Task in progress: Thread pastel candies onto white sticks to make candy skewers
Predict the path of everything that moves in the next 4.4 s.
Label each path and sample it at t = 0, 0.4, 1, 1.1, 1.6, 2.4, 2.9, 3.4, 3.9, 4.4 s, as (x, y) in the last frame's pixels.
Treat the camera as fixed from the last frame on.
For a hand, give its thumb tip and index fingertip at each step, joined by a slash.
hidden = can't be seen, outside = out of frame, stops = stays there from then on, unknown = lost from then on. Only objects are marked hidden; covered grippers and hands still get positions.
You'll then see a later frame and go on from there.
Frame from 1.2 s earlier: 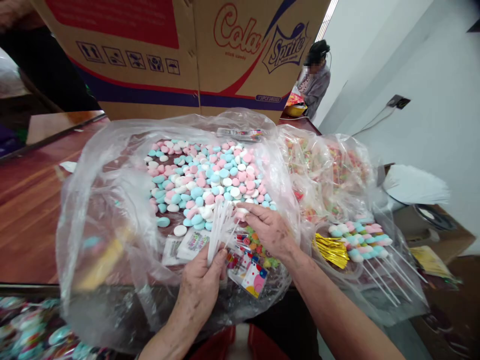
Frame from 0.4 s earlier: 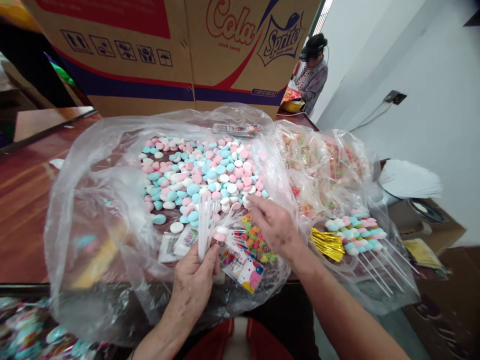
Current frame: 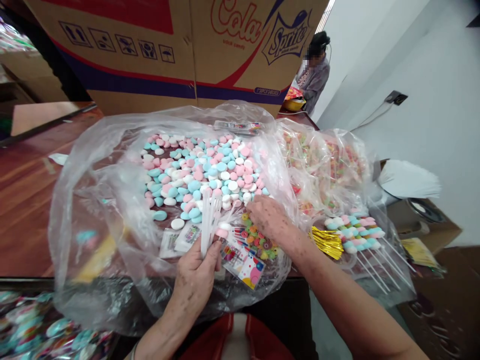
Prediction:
bunch of white sticks: (209, 220) (210, 221) (219, 222) (220, 222) (219, 222) (211, 221) (212, 221) (212, 223) (218, 222) (219, 221)
yellow-orange gummy candy: hidden hidden (247, 204) (246, 204) (247, 203) (228, 221) (230, 222) (230, 221) stops
left hand: (218, 242)/(219, 248) (219, 242)/(220, 248) (226, 243)/(225, 253) (226, 243)/(226, 253) (226, 243)/(225, 254) (222, 242)/(222, 252) (220, 243)/(220, 253) (220, 243)/(220, 254) (223, 243)/(222, 258) (223, 244)/(221, 260)
right hand: (253, 215)/(249, 216) (248, 216)/(246, 221) (246, 208)/(250, 204) (245, 210)/(246, 203) (244, 210)/(246, 204) (256, 199)/(248, 195) (253, 200)/(248, 195) (248, 210)/(240, 207) (246, 203)/(246, 196) (244, 204)/(245, 199)

